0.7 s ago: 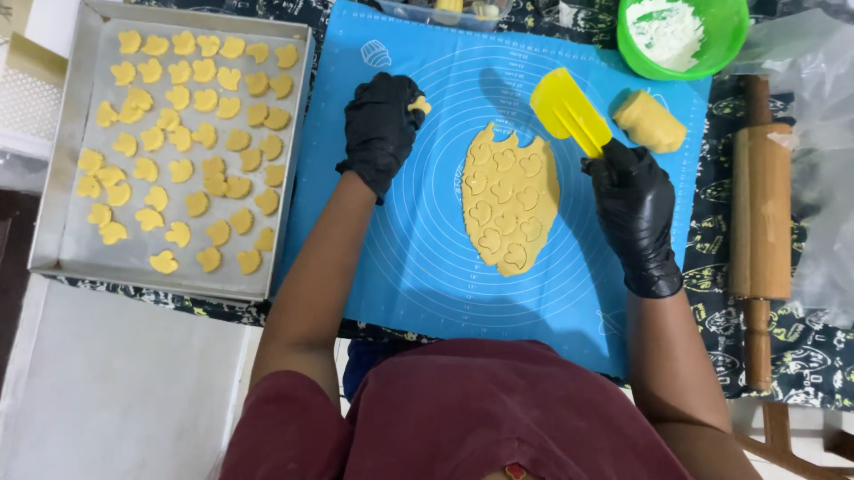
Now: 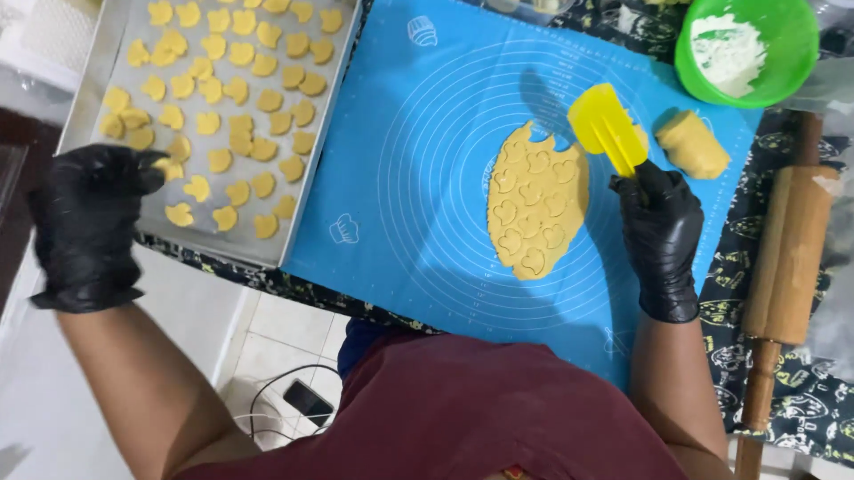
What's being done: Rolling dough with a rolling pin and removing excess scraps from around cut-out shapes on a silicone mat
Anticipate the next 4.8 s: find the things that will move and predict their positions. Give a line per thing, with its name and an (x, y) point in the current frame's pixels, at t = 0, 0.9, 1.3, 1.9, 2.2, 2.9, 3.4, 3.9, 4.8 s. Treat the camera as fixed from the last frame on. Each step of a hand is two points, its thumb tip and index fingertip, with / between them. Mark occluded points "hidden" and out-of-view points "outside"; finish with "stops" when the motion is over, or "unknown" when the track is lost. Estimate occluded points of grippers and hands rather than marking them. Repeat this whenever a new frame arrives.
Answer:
yellow spatula: (611, 131) (632, 148) (610, 167) (609, 194) (611, 188) (615, 179) (620, 167) (615, 164) (656, 147)
duck-shaped dough cut-out: (168, 168) (155, 186) (149, 194) stops
duck-shaped dough cut-out: (563, 171) (563, 171) (563, 171) (563, 171) (563, 170) (564, 162) (455, 172) (197, 188) (207, 191)
small dough scrap: hidden hidden hidden hidden hidden hidden (580, 145) (582, 143) (614, 124)
left hand: (167, 167)/(152, 160) (165, 157)/(180, 116) (452, 152)/(467, 129) (544, 195)/(550, 153) (566, 165)/(560, 130) (582, 172)/(569, 127) (460, 180)/(455, 150) (190, 177)/(191, 155) (295, 146)/(306, 115)
right hand: (628, 182)/(634, 163) (643, 197)/(642, 196) (625, 207)/(636, 196) (620, 234)/(617, 223) (620, 226)/(623, 219) (631, 214)/(631, 210) (631, 210)/(636, 203) (632, 202)/(627, 221) (688, 189)/(688, 179)

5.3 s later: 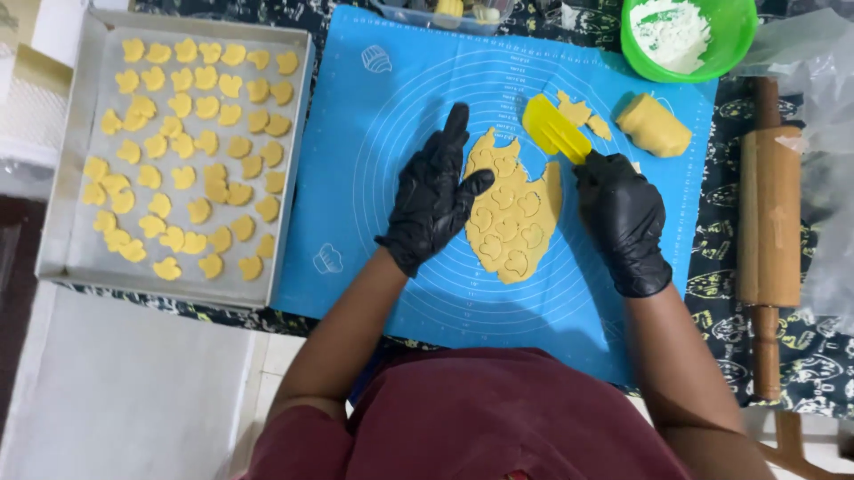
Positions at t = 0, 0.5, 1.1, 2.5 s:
yellow spatula: (559, 132) (528, 144) (550, 152) (547, 156)
duck-shaped dough cut-out: (506, 165) (506, 165) (528, 152) (95, 203)
ragged dough scrap: hidden hidden (505, 136) (526, 141)
left hand: (499, 175)/(473, 125) (482, 157)/(454, 124) (466, 155)/(464, 123) (30, 205)/(46, 175)
right hand: (582, 171)/(586, 165) (566, 167)/(558, 156) (577, 171)/(576, 173) (565, 188)/(561, 190)

